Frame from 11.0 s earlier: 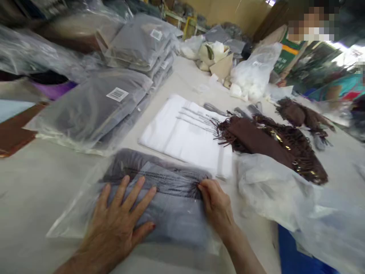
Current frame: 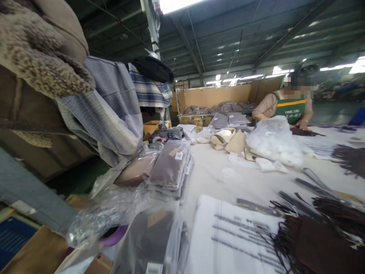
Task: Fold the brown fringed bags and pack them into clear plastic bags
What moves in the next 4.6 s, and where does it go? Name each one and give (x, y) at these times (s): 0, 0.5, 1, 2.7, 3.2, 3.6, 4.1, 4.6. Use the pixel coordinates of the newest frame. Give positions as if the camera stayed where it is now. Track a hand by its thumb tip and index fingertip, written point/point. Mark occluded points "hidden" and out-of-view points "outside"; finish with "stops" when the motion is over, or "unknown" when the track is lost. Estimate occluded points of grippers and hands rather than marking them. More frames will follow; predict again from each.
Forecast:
fringed bag packed in frosted plastic: hidden (141, 197) (164, 154) (165, 148) (163, 153) (156, 162) (164, 160) (159, 165)
small stack of packed bags with barcodes: hidden (147, 150) (168, 173) (169, 169) stops

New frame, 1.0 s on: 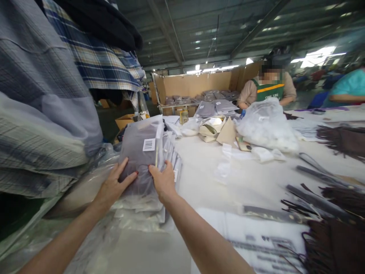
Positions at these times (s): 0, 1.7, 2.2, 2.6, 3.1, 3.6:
fringed bag packed in frosted plastic: (140, 156) (141, 148) (138, 155) (129, 169) (142, 163) (135, 172)
left hand: (135, 170)/(127, 158) (123, 172)/(129, 152) unknown

